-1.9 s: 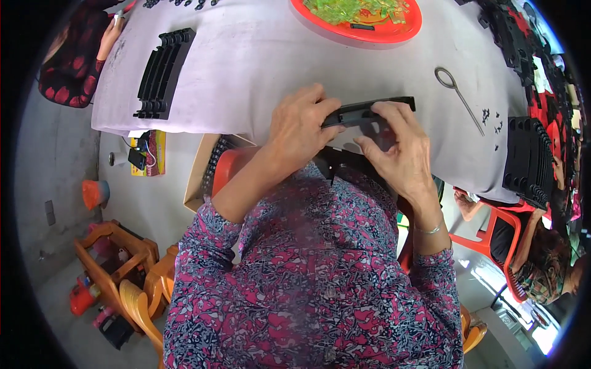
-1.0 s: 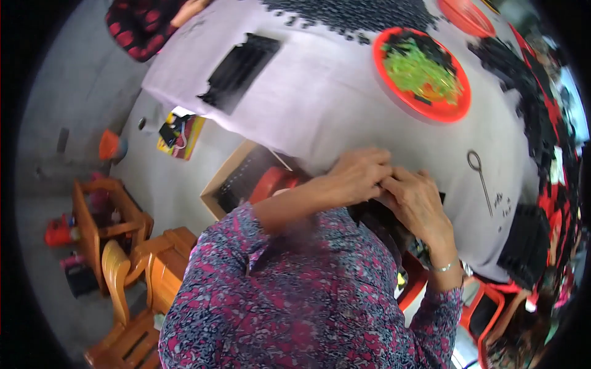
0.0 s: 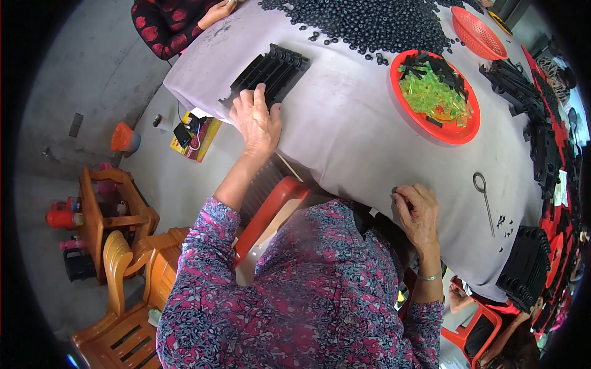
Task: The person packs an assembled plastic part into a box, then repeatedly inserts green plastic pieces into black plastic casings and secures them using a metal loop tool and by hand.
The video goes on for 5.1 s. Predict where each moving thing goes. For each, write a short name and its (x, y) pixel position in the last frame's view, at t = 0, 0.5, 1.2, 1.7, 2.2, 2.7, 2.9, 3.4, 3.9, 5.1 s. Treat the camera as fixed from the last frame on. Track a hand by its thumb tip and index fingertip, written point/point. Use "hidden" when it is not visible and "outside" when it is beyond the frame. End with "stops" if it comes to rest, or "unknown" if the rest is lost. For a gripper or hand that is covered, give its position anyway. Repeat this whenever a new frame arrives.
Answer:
bunch of assembled black casings: (256, 73) (256, 73) hidden hidden (256, 85) (259, 81) (253, 93) (224, 182) (270, 179) (283, 185)
left hand: (277, 109)/(264, 86) (272, 96)/(250, 72) (283, 82)/(261, 59) (290, 83)/(268, 57) (277, 84)/(275, 79) (277, 83)/(275, 83) (264, 75)/(264, 76) (220, 184)/(224, 188) (272, 177)/(272, 182) (289, 176)/(288, 177)
right hand: (397, 198)/(399, 193) (398, 199)/(401, 195) (405, 195)/(406, 192) (408, 195)/(409, 193) (407, 195)/(408, 192) (405, 196)/(407, 193) (407, 195)/(409, 192) (411, 197)/(413, 196) (411, 202)/(413, 199) (415, 205)/(420, 205)

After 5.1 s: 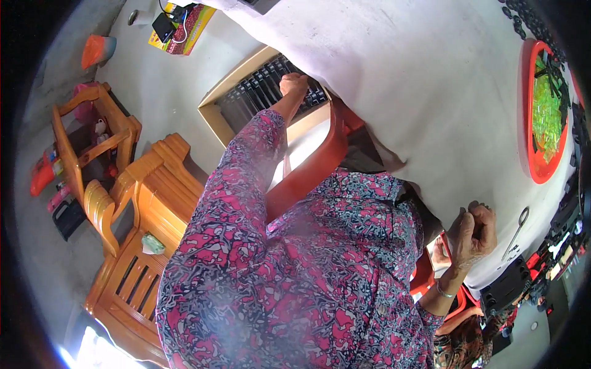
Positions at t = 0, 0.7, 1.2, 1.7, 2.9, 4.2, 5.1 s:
bunch of assembled black casings: (259, 5) (259, 5) (259, 5) (259, 5) outside (295, 85) (299, 78)
left hand: (305, 76)/(304, 77) (308, 87)/(302, 93) (320, 86)/(316, 94) (304, 70)/(304, 75) outside (291, 85)/(284, 89) (305, 74)/(293, 79)
right hand: (468, 210)/(471, 211) (468, 214)/(471, 216) (468, 219)/(471, 221) (471, 211)/(472, 215) (467, 188)/(469, 194) (470, 197)/(472, 204) (468, 202)/(470, 209)

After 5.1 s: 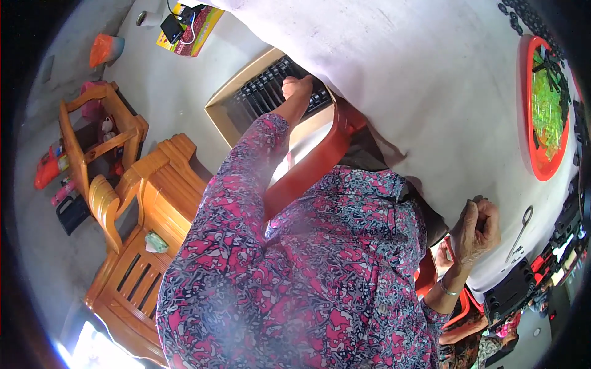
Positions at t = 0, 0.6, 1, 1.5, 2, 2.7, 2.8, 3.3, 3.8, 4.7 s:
bunch of assembled black casings: (303, 81) (252, 84) hidden hidden hidden hidden hidden hidden hidden hidden
bunch of empty black casings: hidden hidden hidden hidden hidden hidden hidden (573, 127) (572, 128) (559, 163)
left hand: (309, 77)/(297, 82) (305, 81)/(294, 84) (304, 77)/(304, 79) outside (503, 186)/(504, 179) (503, 194)/(504, 190) (501, 196)/(502, 193) (493, 206)/(497, 204) (492, 205)/(495, 204) (497, 197)/(501, 195)
right hand: (471, 200)/(473, 208) (468, 199)/(471, 207) (469, 194)/(472, 199) (459, 185)/(463, 187) (454, 181)/(460, 182) (563, 179)/(575, 182) (570, 164)/(583, 169) unknown

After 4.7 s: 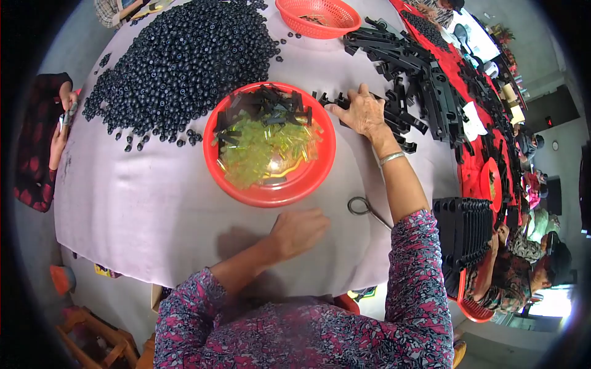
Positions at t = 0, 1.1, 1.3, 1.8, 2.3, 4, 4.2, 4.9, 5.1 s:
bunch of empty black casings: (371, 115) (372, 168) stops
long black plastic casing: hidden (405, 114) (404, 113) (368, 121) (368, 133) stops
long black plastic casing: hidden (398, 132) (399, 132) (389, 147) (424, 160) (275, 244) (274, 242) (276, 242) (281, 243)
left hand: (322, 230)/(324, 225) (325, 226)/(325, 223) (325, 227)/(325, 223) (326, 222)/(326, 218) (326, 220)/(324, 215) (236, 252)/(234, 223) (240, 248)/(237, 226) (247, 253)/(244, 236) (253, 255)/(248, 237)
right hand: (328, 110)/(350, 99) (388, 110)/(414, 104) (388, 109)/(412, 102) (365, 134)/(371, 113) (407, 105)/(415, 109) (313, 259)/(317, 249) (314, 257)/(318, 248) (317, 254)/(321, 245) (322, 251)/(325, 244)

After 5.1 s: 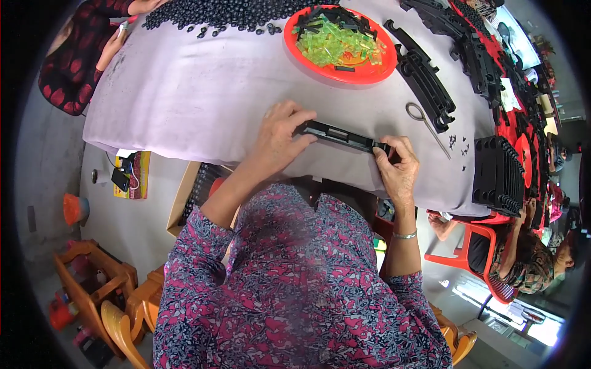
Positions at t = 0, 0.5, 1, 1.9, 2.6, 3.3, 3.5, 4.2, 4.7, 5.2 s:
small green plastic vial: hidden hidden (378, 59) (361, 132) (341, 143) (341, 144) (340, 143) (341, 142) (343, 143) (336, 142)
left hand: (309, 139)/(311, 116) (313, 141)/(314, 118) (314, 142)/(316, 119) (314, 153)/(317, 132) (333, 140)/(339, 133) (326, 144)/(340, 137) (328, 145)/(342, 136) (338, 146)/(343, 136) (337, 144)/(340, 136) (333, 142)/(337, 134)
right hand: (378, 151)/(383, 141) (389, 103)/(391, 97) (377, 62)/(380, 59) (371, 136)/(367, 130) (357, 147)/(355, 142) (356, 148)/(358, 146) (354, 147)/(356, 144) (351, 146)/(352, 144) (356, 155)/(354, 143) (346, 161)/(345, 146)

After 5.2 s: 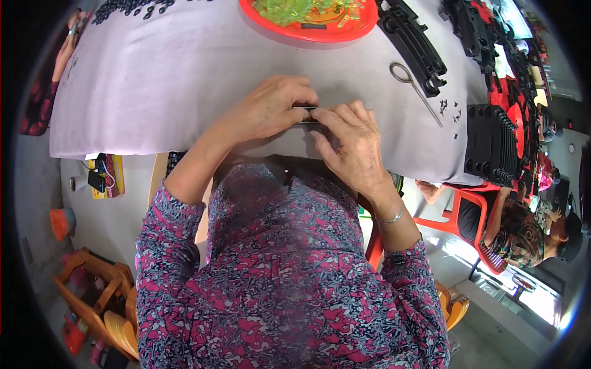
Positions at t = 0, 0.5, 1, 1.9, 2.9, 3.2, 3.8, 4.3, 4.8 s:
metal loop tool: (414, 88) (414, 87) (411, 85) (374, 99) (382, 103) (379, 98) (412, 84) (390, 90) (390, 90)
left hand: (304, 112)/(310, 103) (294, 125)/(298, 100) (292, 128)/(298, 105) (292, 130)/(299, 106) (293, 129)/(297, 105) (289, 130)/(295, 107) (269, 93)/(265, 74) (224, 62)/(228, 97) (230, 61)/(231, 101)
right hand: (322, 133)/(319, 117) (399, 80)/(414, 70) (404, 68)/(402, 69) (414, 58)/(370, 98) (405, 61)/(386, 101) (394, 53)/(381, 99) (402, 67)/(397, 76) (366, 48)/(369, 40) (326, 30)/(330, 26)

